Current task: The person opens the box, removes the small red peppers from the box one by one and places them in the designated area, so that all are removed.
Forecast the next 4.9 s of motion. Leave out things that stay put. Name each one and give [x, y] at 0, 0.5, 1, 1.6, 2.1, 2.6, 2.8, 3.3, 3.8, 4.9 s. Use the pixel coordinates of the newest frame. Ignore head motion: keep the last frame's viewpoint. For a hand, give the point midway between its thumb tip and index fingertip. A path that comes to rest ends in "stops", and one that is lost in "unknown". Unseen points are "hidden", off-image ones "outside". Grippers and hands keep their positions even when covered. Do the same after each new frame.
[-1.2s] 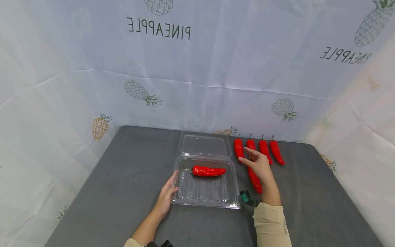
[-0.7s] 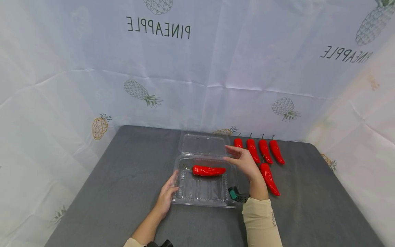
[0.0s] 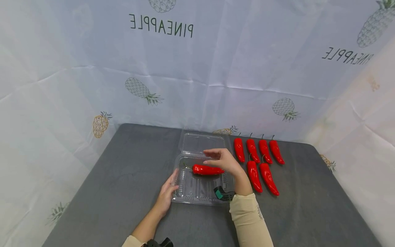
red chili pepper: [207, 170] [207, 170] [205, 173] [207, 176] [207, 173] [208, 168] [209, 167] [212, 166] [222, 163] [250, 166]
right hand: [204, 159] [200, 166] [201, 171] [199, 176] [199, 171] [202, 165] [204, 164] [208, 162] [220, 158] [250, 160]

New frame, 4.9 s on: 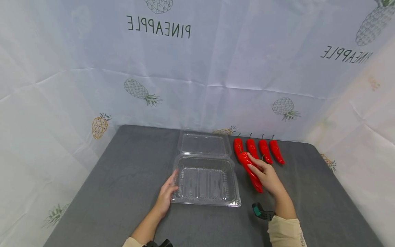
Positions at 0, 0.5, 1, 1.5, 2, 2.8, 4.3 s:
red chili pepper: [249, 166] [254, 169] [259, 170] [265, 172] [271, 170] [281, 173] [279, 177]
right hand: [249, 161] [256, 163] [260, 164] [268, 164] [275, 163] [284, 166] [284, 169]

